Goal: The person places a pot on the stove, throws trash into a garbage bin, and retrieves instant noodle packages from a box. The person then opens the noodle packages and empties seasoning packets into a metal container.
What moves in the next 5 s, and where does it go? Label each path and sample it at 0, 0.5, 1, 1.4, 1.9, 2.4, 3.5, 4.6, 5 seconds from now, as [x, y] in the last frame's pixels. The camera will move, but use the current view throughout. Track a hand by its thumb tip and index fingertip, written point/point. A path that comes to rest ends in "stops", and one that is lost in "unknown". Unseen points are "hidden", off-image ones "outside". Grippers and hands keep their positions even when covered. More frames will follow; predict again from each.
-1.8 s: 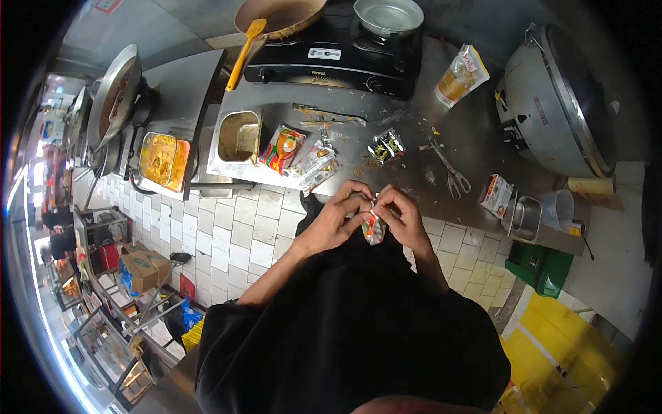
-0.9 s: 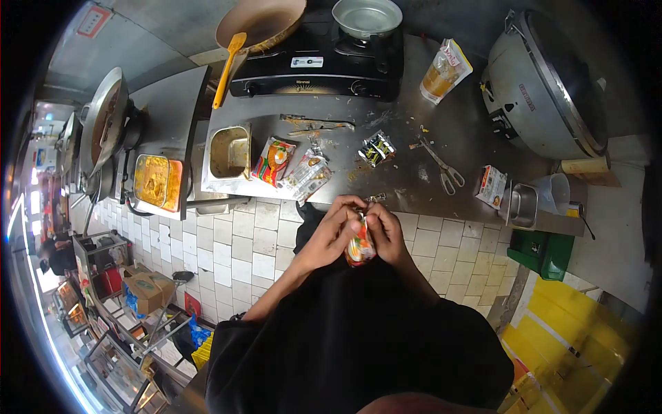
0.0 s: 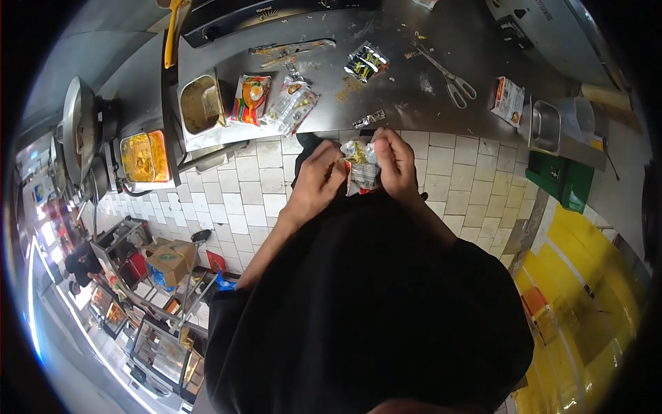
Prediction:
instant noodle packet: [360, 168] [352, 152] [328, 151] [345, 171] [372, 192] [380, 204] [357, 164] [440, 66] [458, 53]
left hand: [341, 162]/[338, 165] [337, 137]/[331, 141] [310, 117]/[315, 123] [303, 132]/[352, 124] [350, 245]/[364, 121] [353, 251]/[372, 122] [343, 197]/[377, 130] [361, 87]/[358, 82] [332, 119]/[331, 114]
right hand: [380, 136]/[375, 145] [345, 159]/[349, 145] [349, 181]/[352, 173] [360, 144]/[354, 138] [379, 174]/[365, 174] [372, 192]/[380, 188] [372, 146]/[373, 142] [440, 72]/[448, 67] [482, 64]/[499, 62]

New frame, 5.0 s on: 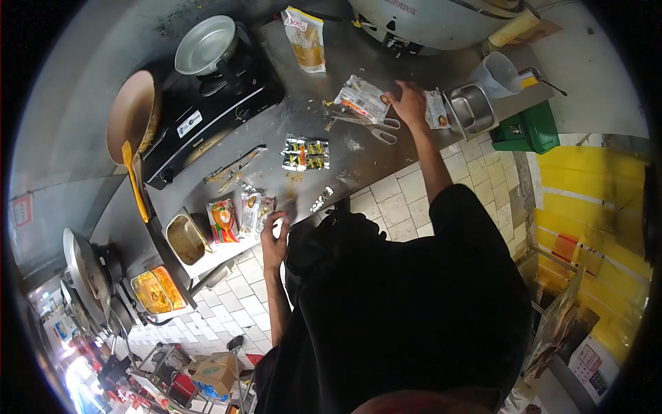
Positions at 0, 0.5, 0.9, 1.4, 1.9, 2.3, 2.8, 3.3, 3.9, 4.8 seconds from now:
instant noodle packet: [434, 109] [415, 115] [340, 180] [324, 204] [326, 207] [336, 213] [326, 229] [328, 233] [322, 225] [316, 243]
left hand: [287, 220]/[285, 214] [301, 209]/[300, 201] [316, 190]/[315, 184] [314, 211]/[310, 209] [323, 221]/[322, 220] [332, 224]/[330, 214] [321, 244]/[317, 231] [312, 240]/[311, 241] [305, 234]/[300, 235] [294, 229]/[308, 216]
right hand: [388, 95]/[401, 83] [401, 130]/[428, 107] [343, 203]/[347, 169] [327, 212]/[324, 191] [333, 204]/[333, 195] [339, 212]/[339, 209] [324, 236]/[330, 233] [335, 229]/[341, 228] [324, 240]/[318, 226] [321, 251]/[311, 241]

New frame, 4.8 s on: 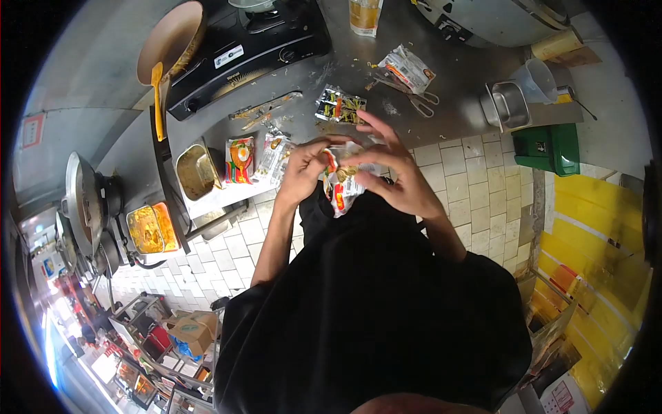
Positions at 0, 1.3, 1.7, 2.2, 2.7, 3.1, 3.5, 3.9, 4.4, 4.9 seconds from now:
instant noodle packet: [346, 180] [374, 227] [375, 229] [360, 191] [352, 193] [352, 203] [364, 204] [373, 144] [454, 105] [460, 108]
silver foil seasoning sachet: hidden hidden hidden hidden hidden hidden hidden [386, 179] [445, 125] [371, 132]
silver foil seasoning sachet: [352, 109] [352, 109] [352, 109] [352, 109] [352, 109] [352, 109] [352, 109] [352, 109] [352, 109] [339, 135]
clear orange and black sauce sachet: hidden hidden hidden [362, 162] [386, 122] stops
left hand: [327, 158]/[344, 149] [351, 262]/[379, 182] [348, 263]/[384, 188] [345, 233]/[356, 172] [340, 239]/[358, 173] [347, 244]/[363, 191] [354, 235]/[368, 181] [365, 140]/[369, 131] [348, 109]/[347, 96] [336, 138]/[337, 126]
right hand: [357, 179]/[349, 164] [373, 213]/[383, 209] [371, 208]/[376, 208] [379, 152]/[381, 148] [383, 136]/[378, 128] [357, 229]/[347, 198] [374, 191]/[369, 189] [394, 162]/[391, 159] [448, 111]/[448, 112] [372, 118]/[376, 113]

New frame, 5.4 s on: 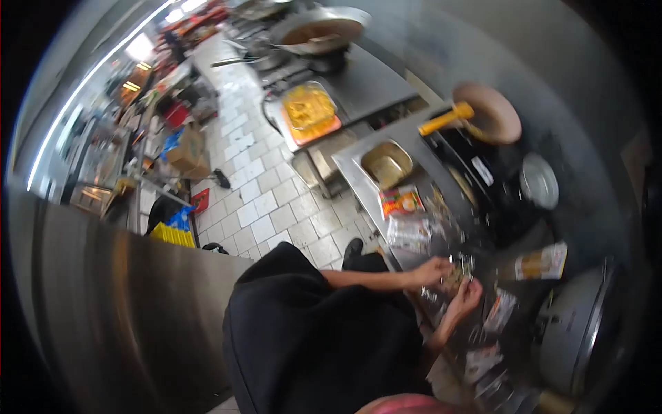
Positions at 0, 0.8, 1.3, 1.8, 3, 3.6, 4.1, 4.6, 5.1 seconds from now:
silver foil seasoning sachet: [462, 286] [473, 309] [462, 301] [447, 302] hidden hidden [432, 306] [429, 285] [419, 263]
silver foil seasoning sachet: [453, 279] [474, 287] [470, 289] [454, 300] hidden hidden [435, 305] [436, 285] [418, 262]
left hand: [454, 267]/[455, 273] [470, 272]/[474, 276] [464, 297]/[471, 289] [455, 289]/[455, 289] [448, 257]/[445, 261] [449, 272]/[445, 278] [445, 299]/[449, 293] [428, 278]/[429, 281] [415, 259]/[418, 258]
right hand: [466, 280]/[471, 278] [486, 305]/[490, 301] [470, 299]/[481, 290] [455, 297]/[459, 298] [478, 304]/[474, 306] [473, 301]/[471, 303] [447, 298]/[446, 295] [459, 266]/[465, 269] [461, 265]/[472, 258]

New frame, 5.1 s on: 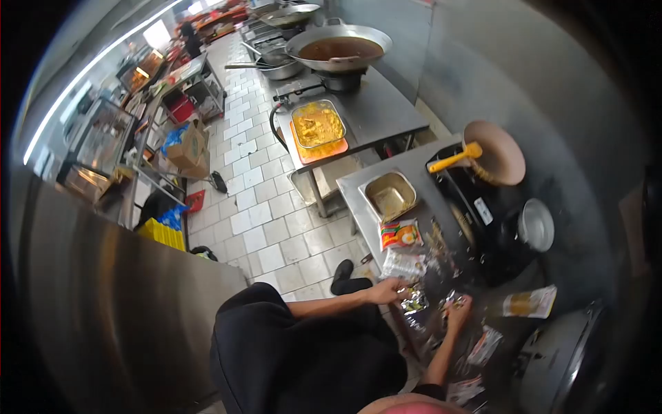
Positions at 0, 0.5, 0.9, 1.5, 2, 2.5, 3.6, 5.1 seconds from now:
silver foil seasoning sachet: [452, 305] [456, 302] [484, 295] [463, 282] [456, 288] [446, 295] [418, 299] [420, 286]
silver foil seasoning sachet: [413, 299] [420, 290] [434, 281] [466, 287] [462, 291] [454, 297] [429, 304] [430, 291]
silver foil seasoning sachet: [413, 299] [420, 290] [434, 281] [466, 287] [462, 291] [454, 297] [429, 304] [430, 291]
left hand: [410, 295]/[413, 294] [419, 285]/[421, 285] [434, 276]/[432, 275] [463, 271]/[467, 280] [467, 274]/[467, 281] [459, 296]/[461, 289] [433, 284]/[427, 299] [432, 275]/[429, 285]
right hand: [451, 302]/[463, 296] [463, 302]/[468, 300] [490, 296]/[493, 294] [481, 285]/[482, 284] [471, 283]/[475, 283] [466, 280]/[468, 288] [456, 298]/[454, 301] [461, 305]/[467, 307]

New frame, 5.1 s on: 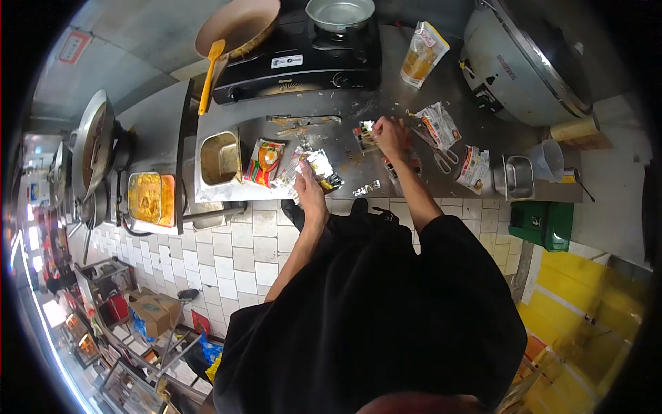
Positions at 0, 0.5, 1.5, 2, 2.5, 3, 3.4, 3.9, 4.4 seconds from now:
silver foil seasoning sachet: [321, 171] [345, 166] [357, 169] [359, 175] [365, 176] [439, 150] [443, 150] [434, 152] [407, 155]
silver foil seasoning sachet: [321, 171] [345, 166] [357, 169] [359, 175] [365, 176] [439, 150] [443, 150] [434, 152] [407, 155]
silver foil seasoning sachet: [321, 171] [345, 166] [357, 169] [359, 175] [365, 176] [439, 150] [443, 150] [434, 152] [407, 155]
left hand: [301, 163]/[315, 167] [320, 153]/[339, 158] [339, 154]/[358, 165] [343, 158]/[353, 164] [350, 161]/[356, 169] [320, 164]/[343, 162] [336, 167]/[358, 175] [346, 163]/[364, 172] [368, 153]/[384, 154]
right hand: [373, 131]/[379, 125] [371, 179]/[365, 159] [370, 149]/[369, 152] [370, 155]/[367, 159] [373, 156]/[372, 165] [451, 133]/[447, 134] [445, 129]/[445, 134] [436, 126]/[433, 126] [413, 131]/[411, 136]

